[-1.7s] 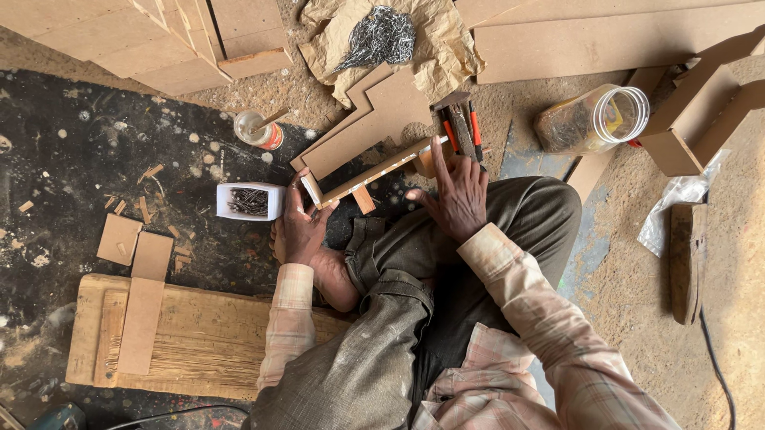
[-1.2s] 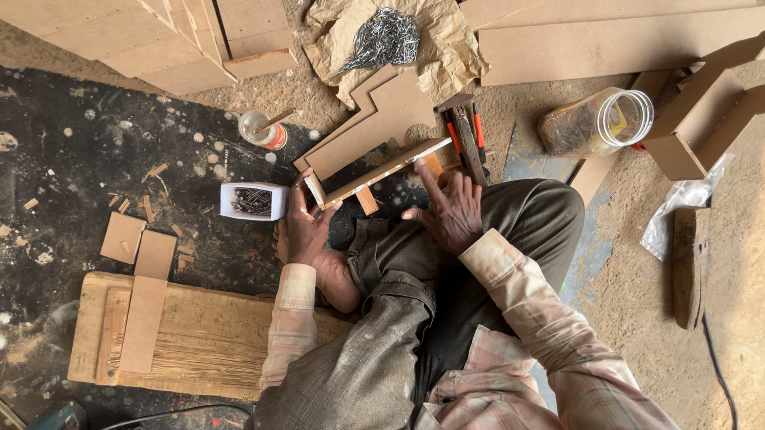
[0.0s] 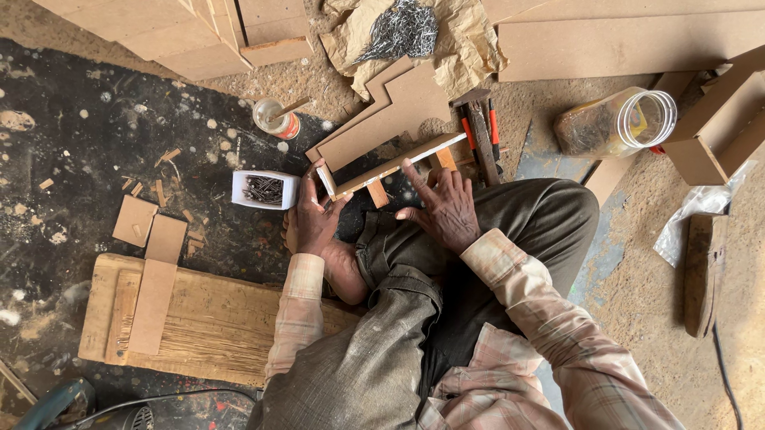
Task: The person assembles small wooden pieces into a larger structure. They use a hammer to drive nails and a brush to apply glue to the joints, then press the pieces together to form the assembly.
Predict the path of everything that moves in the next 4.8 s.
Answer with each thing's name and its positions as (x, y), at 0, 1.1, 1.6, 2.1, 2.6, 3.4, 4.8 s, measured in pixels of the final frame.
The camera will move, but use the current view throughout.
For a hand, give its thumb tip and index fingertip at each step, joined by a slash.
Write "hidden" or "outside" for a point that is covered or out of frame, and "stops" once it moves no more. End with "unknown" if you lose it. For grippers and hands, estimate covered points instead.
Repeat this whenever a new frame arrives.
right hand: (398, 220)/(406, 164) (384, 224)/(400, 163) (374, 235)/(385, 178) (369, 236)/(375, 179) (360, 240)/(363, 183) (350, 223)/(350, 173) (343, 235)/(333, 199)

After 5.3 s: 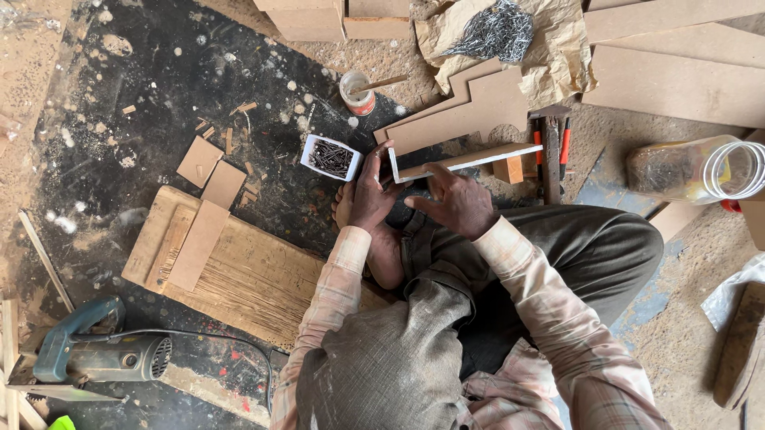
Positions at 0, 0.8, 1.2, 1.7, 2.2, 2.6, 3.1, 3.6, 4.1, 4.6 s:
left hand: (408, 181)/(393, 138) (412, 181)/(392, 139) (409, 181)/(392, 138) (402, 175)/(390, 137) (411, 182)/(392, 141) (410, 183)/(392, 143) (410, 182)/(392, 143) (412, 184)/(391, 147) (374, 193)/(373, 158) (439, 142)/(434, 109)
right hand: (410, 204)/(427, 163) (399, 226)/(417, 165) (400, 216)/(405, 168) (392, 185)/(392, 138) (449, 204)/(480, 153) (463, 210)/(499, 159) (476, 204)/(512, 155) (509, 185)/(572, 127) (509, 192)/(562, 124) (511, 192)/(567, 125)

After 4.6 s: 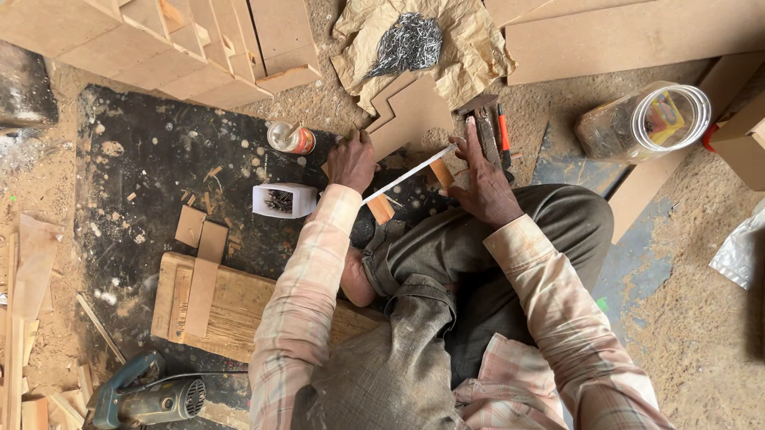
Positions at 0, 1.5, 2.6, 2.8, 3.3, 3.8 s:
stepped truck-shaped MDF panel: (397, 125) (402, 150) (394, 157) stops
left hand: (376, 161)/(362, 133) (372, 199)/(355, 164) (336, 215)/(324, 205) (338, 213)/(326, 204) (332, 213)/(324, 203) (343, 216)/(312, 189)
right hand: (448, 193)/(474, 119) (433, 191)/(475, 115) (442, 141)/(475, 98) (441, 141)/(456, 111) (442, 146)/(453, 123) (441, 146)/(451, 123)

